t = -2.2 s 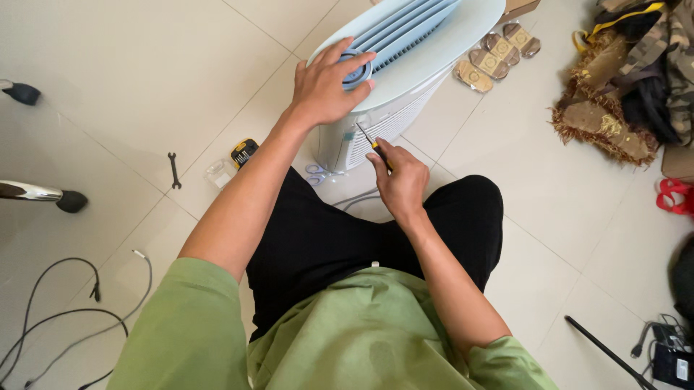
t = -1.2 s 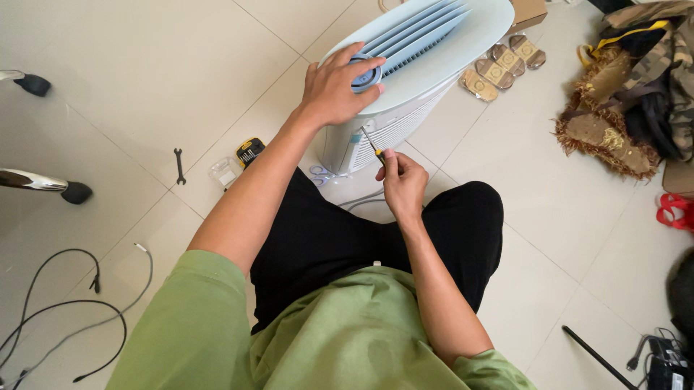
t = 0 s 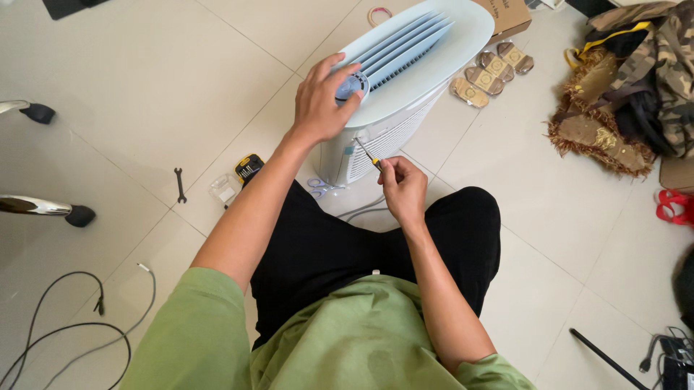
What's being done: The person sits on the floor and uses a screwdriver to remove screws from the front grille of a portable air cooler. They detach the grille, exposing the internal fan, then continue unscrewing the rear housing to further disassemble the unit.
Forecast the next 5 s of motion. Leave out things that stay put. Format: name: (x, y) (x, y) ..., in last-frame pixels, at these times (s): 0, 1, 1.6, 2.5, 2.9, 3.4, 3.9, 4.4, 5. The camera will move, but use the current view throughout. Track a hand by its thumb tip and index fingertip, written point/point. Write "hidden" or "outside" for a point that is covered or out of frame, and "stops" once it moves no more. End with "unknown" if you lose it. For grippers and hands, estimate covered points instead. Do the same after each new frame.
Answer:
white and blue air cooler: (393, 87) (384, 85) (380, 88) (380, 88) (380, 88) (380, 88) (380, 88) (380, 88) (379, 75)
yellow and black screwdriver: (376, 163) (374, 157) (371, 158) (369, 156) (367, 156) (363, 154) (359, 153) (360, 153) (373, 173)
left hand: (359, 95)/(356, 65) (335, 92)/(309, 65) (291, 113)/(304, 138) (360, 138)/(362, 139) (361, 140)/(366, 144) (354, 142)/(359, 144) (351, 140)/(354, 143) (353, 139)/(348, 141) (343, 122)/(317, 94)
right hand: (382, 162)/(381, 169) (370, 160)/(381, 155) (375, 158)/(392, 152) (367, 160)/(376, 157) (365, 159)/(380, 154) (367, 157)/(369, 160) (360, 157)/(363, 152) (365, 156)/(365, 153) (375, 183)/(371, 184)

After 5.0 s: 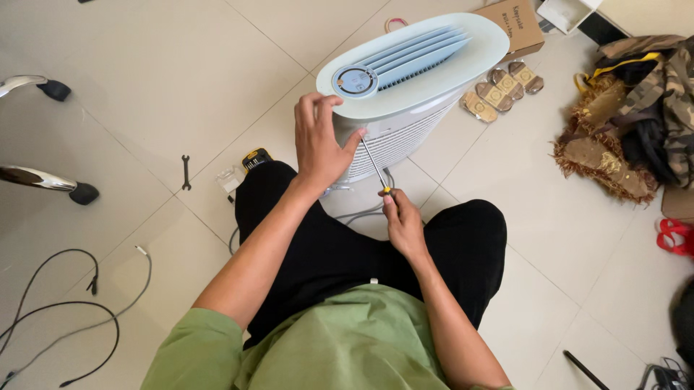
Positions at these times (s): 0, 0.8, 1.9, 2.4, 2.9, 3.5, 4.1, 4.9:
white and blue air cooler: (399, 91) (392, 119) (377, 117) (376, 117) (379, 116) (383, 114) (384, 113) (378, 117)
yellow and black screwdriver: (385, 186) (392, 178) (352, 175) (398, 143) (366, 140) (350, 136) (350, 117) (421, 126)
white plastic grille panel: (397, 143) (397, 143) (397, 143) (397, 143) (397, 143) (397, 143) (376, 161) (380, 159)
left hand: (360, 134)/(338, 105) (354, 150)/(355, 128) (330, 73)/(333, 63) (329, 74)/(332, 64) (330, 74)/(331, 63) (340, 73)/(333, 62) (340, 69)/(328, 55) (340, 68)/(331, 57)
right hand: (386, 196)/(381, 197) (392, 192)/(389, 193) (356, 179)/(350, 180) (389, 141)/(397, 155) (359, 142)/(358, 138) (332, 127)/(342, 126) (345, 110)/(345, 107) (407, 114)/(420, 96)

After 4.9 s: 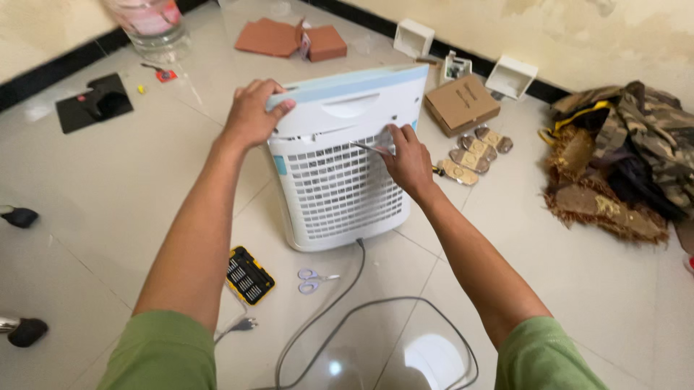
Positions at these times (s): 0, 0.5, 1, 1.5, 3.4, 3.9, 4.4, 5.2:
white and blue air cooler: (347, 157) (347, 152) (340, 145) (335, 148) (337, 155) (363, 136) (375, 150) (355, 152)
yellow and black screwdriver: (396, 157) (405, 144) (394, 147) (391, 155) (573, 288) (581, 299) (555, 355) (537, 318)
white plastic grille panel: (347, 190) (346, 176) (337, 168) (333, 173) (497, 206) (555, 226) (545, 264) (523, 254)
left hand: (290, 100)/(280, 91) (295, 95)/(287, 86) (335, 91)/(326, 85) (332, 111)/(322, 103) (327, 108)/(317, 102) (336, 107)/(331, 102) (338, 120)/(338, 118) unknown
right hand: (378, 146)/(388, 125) (383, 135)/(393, 112) (374, 137)/(388, 118) (371, 148)/(385, 133) (570, 273)/(569, 263) (580, 300)/(583, 287) (552, 353)/(556, 338) (521, 314)/(530, 312)

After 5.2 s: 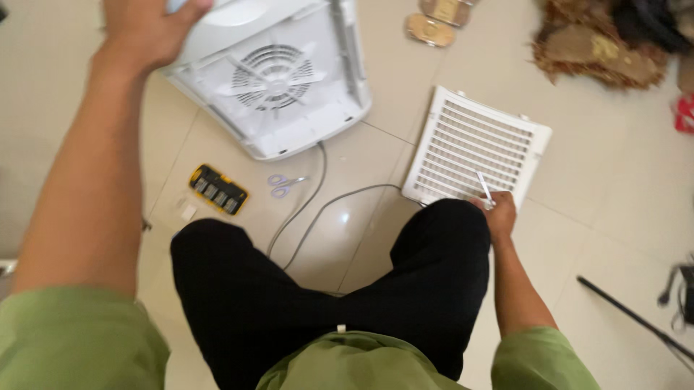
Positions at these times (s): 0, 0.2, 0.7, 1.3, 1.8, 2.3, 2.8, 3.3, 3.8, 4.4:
white and blue air cooler: (266, 61) (257, 64) (239, 71) (278, 72) (281, 88) (279, 121) (297, 138) (298, 138) (289, 130) (281, 130)
yellow and black screwdriver: (489, 199) (471, 152) (387, 100) (369, 87) (378, 93) (375, 88) (390, 101) (388, 97) (391, 98) (375, 92)
white plastic grille panel: (477, 154) (476, 138) stops
right hand: (475, 198)/(484, 194) (462, 148)/(461, 152) (357, 98)/(374, 73) (341, 77)/(348, 56) (348, 86)/(354, 65) (347, 100)/(361, 79) (358, 105)/(367, 88) (352, 99)/(365, 87) (354, 101)/(376, 87) (346, 90)/(350, 69)

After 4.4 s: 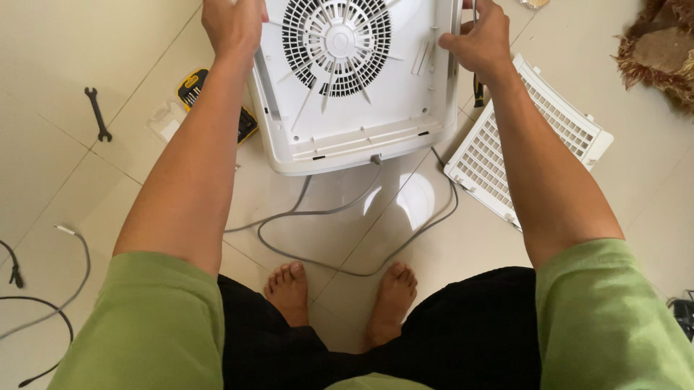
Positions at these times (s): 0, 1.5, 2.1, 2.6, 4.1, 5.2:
white and blue air cooler: (349, 65) (328, 8) outside outside (330, 0) (333, 11)
yellow and black screwdriver: (477, 54) (462, 127) (468, 103) (469, 101) stops
left hand: outside/(250, 14) (262, 17)/outside (268, 14)/outside (269, 17)/outside (269, 18)/outside (270, 23)/outside
right hand: (445, 40)/(458, 12) (466, 129)/(455, 114) (472, 112)/(465, 98) (470, 103)/(467, 99) (470, 98)/(469, 103) (464, 100)/(473, 103)

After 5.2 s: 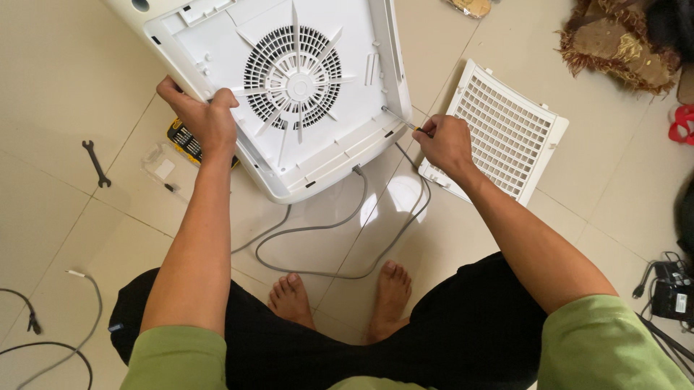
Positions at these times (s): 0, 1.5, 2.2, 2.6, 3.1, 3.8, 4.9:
right hand: (415, 134)/(424, 135) (420, 137)/(420, 143) (416, 138)/(425, 140) (425, 133)/(410, 147) (424, 140)/(426, 139) (420, 130)/(428, 134) (416, 118)/(429, 136)

